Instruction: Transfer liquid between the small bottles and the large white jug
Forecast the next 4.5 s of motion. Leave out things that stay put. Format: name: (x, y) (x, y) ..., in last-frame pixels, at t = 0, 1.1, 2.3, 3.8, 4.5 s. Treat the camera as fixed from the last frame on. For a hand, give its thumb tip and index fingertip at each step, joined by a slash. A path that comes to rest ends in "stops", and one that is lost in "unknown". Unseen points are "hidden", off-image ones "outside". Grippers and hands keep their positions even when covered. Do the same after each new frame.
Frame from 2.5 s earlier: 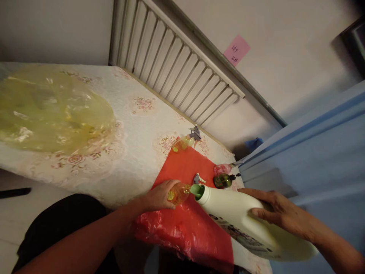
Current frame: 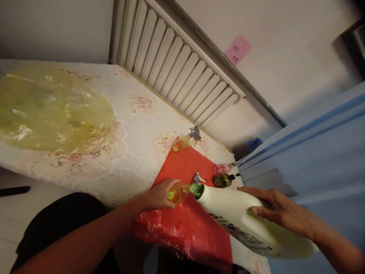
right hand: (250, 209)/(235, 192) (251, 209)/(234, 191) (250, 208)/(235, 188) (250, 213)/(235, 196) (272, 212)/(255, 200)

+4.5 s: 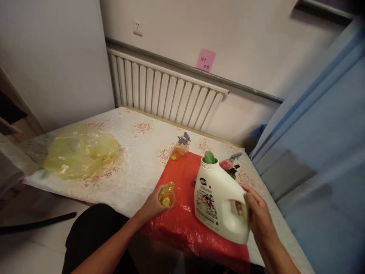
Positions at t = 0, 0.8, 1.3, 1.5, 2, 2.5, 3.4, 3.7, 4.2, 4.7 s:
large white detergent jug: (218, 202) (190, 186) stops
yellow ribbed plastic bottle: (167, 196) (171, 220) (180, 224) (183, 224) (192, 225) (202, 231) (203, 227) (201, 226) (199, 224) (201, 222)
grey spray head with pale green collar: (199, 179) (199, 179) (198, 180) (198, 179) (233, 172) (259, 172) (221, 201) (218, 202) (216, 199) (221, 200)
left hand: (170, 205)/(169, 185) (170, 235)/(169, 202) (180, 241)/(181, 207) (183, 243)/(184, 207) (193, 246)/(194, 208) (207, 256)/(204, 217) (210, 249)/(207, 216) (206, 248)/(204, 214) (203, 243)/(202, 212) (206, 245)/(202, 210)
right hand: (243, 191)/(236, 185) (210, 183)/(203, 190) (200, 183)/(203, 180) (199, 180)/(200, 178) (236, 175)/(232, 177) (268, 180)/(262, 176) (221, 214)/(219, 205) (215, 216)/(215, 208) (210, 211)/(212, 202) (217, 213)/(215, 202)

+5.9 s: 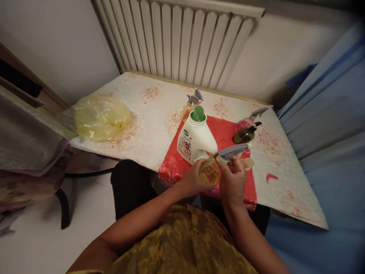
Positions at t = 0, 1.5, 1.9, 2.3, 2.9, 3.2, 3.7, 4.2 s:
grey spray head with pale green collar: (231, 152) (237, 147) (238, 149) (236, 148) (233, 148) (232, 148) (232, 148) (235, 155)
left hand: (217, 188)/(212, 162) (213, 180)/(211, 157) (214, 181)/(211, 156) (214, 181)/(211, 156) (212, 181)/(212, 157) (211, 180)/(210, 157) (212, 180)/(210, 156) (219, 183)/(211, 158)
right hand: (219, 161)/(223, 156) (220, 158)/(217, 155) (218, 159)/(213, 158) (215, 160)/(214, 153) (213, 159)/(214, 155) (213, 159)/(213, 154) (212, 161)/(213, 155) (209, 181)/(212, 161)

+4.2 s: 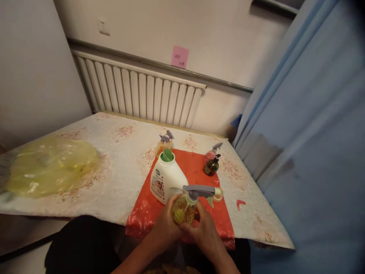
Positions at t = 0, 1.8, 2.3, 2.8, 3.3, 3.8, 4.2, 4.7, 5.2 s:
yellow ribbed plastic bottle: (184, 210) (199, 150) (199, 152) (193, 153) stops
grey spray head with pale green collar: (200, 192) (204, 141) (203, 143) stops
yellow ribbed plastic bottle: (161, 148) (161, 148) (161, 148) (161, 148) (158, 149) (157, 152) (158, 151) (146, 143) (123, 159)
grey spray head with pale pink collar: (165, 139) (165, 139) (165, 139) (165, 139) (162, 139) (163, 141) (165, 140) (162, 131) (128, 139)
right hand: (183, 225)/(184, 200) (198, 148)/(201, 148) (198, 150)/(201, 150) (179, 150)/(180, 148) (160, 142)/(163, 138) (160, 145)/(161, 144) (164, 146)/(163, 144) (157, 135)/(159, 132) (129, 145)/(125, 145)

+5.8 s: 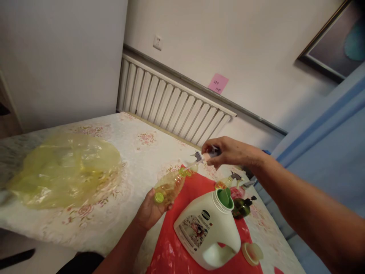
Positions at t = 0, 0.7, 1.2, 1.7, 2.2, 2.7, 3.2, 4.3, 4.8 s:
large white detergent jug: (206, 229) (206, 229) (206, 229) (207, 228) (207, 229) (202, 223) (196, 224) (266, 271) outside
yellow ribbed plastic bottle: (169, 187) (170, 184) (170, 187) (170, 188) (164, 183) (161, 181) (157, 180) (193, 223) (193, 225)
grey spray head with pale pink collar: (210, 155) (239, 224) hidden hidden hidden hidden hidden (215, 227) (215, 227)
left hand: (156, 187)/(169, 186) (163, 192)/(169, 184) (168, 201)/(172, 184) (166, 197)/(171, 184) (162, 188)/(165, 182) (161, 187)/(161, 182) (161, 187)/(155, 178) (194, 240)/(197, 214) (193, 242)/(195, 214)
right hand: (208, 164)/(204, 158) (228, 204)/(230, 212) unknown

